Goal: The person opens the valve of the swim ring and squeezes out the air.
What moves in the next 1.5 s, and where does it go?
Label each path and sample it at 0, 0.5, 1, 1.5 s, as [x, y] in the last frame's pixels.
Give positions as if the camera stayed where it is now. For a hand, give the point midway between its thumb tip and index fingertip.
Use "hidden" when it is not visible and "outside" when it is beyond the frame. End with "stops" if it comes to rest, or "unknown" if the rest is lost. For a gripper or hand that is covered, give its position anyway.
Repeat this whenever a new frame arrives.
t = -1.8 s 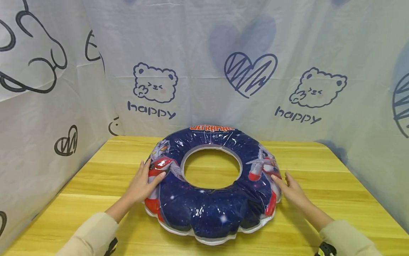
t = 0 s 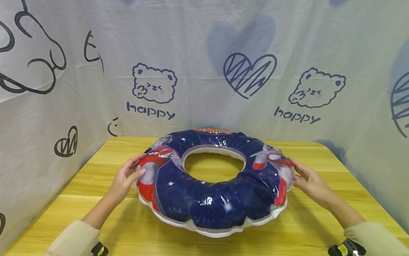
blue and white inflatable swim ring: [215, 178] [217, 170] [221, 160] [225, 131]
left hand: [148, 160] [141, 156] [143, 146] [143, 123]
right hand: [283, 166] [290, 157] [296, 149] [296, 128]

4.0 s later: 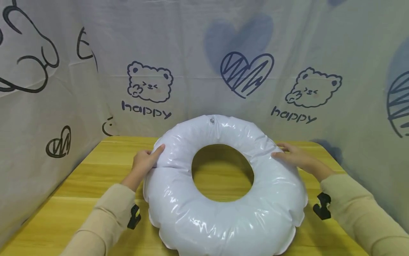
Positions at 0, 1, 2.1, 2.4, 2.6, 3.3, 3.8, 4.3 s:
left hand: [160, 150] [161, 154] [179, 178] [180, 179] [181, 181] [188, 189] [193, 194] [198, 202]
right hand: [269, 148] [268, 154] [238, 202] [242, 201] [247, 199] [263, 191] [268, 184] [272, 176]

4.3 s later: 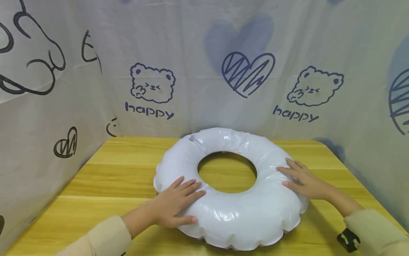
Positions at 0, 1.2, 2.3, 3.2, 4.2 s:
left hand: [200, 200] [196, 181] [185, 170] [188, 184] [197, 197]
right hand: [274, 174] [257, 176] [237, 203] [258, 200] [275, 184]

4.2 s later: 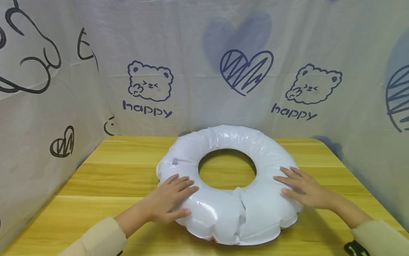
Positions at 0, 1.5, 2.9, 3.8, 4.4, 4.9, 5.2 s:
blue and white inflatable swim ring: [229, 181] [234, 181] [236, 180] [236, 180] [236, 180] [237, 179] [239, 179]
left hand: [195, 195] [216, 211] [188, 174] [192, 180] [194, 190] [204, 196] [211, 199]
right hand: [272, 183] [280, 166] [245, 185] [235, 200] [243, 199] [252, 196] [259, 196]

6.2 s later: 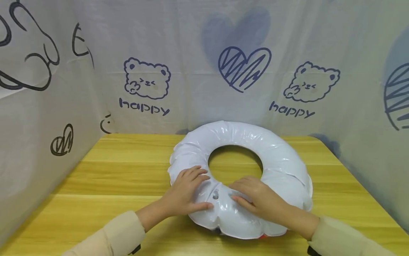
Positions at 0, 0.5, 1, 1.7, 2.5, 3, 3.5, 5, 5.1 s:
right hand: [227, 189] [213, 191] [210, 192] [212, 192] [219, 187] [223, 180] [236, 189] [238, 196] [238, 197]

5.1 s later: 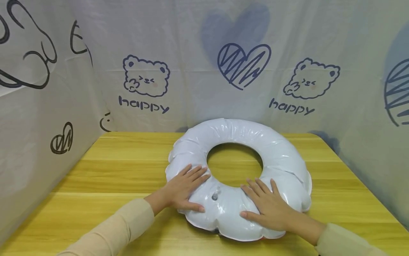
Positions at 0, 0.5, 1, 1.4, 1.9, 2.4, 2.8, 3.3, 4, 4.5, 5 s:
blue and white inflatable swim ring: [237, 177] [237, 178] [237, 178] [237, 178] [232, 177] [226, 176] [219, 177] [214, 176] [215, 177] [214, 177] hidden
left hand: [206, 187] [205, 188] [206, 188] [206, 190] [204, 192] [203, 194] [205, 201] [209, 202] [216, 199] unknown
right hand: [237, 194] [237, 196] [236, 197] [235, 198] [236, 195] [236, 192] [240, 189] [244, 184] [232, 194] [230, 196] unknown

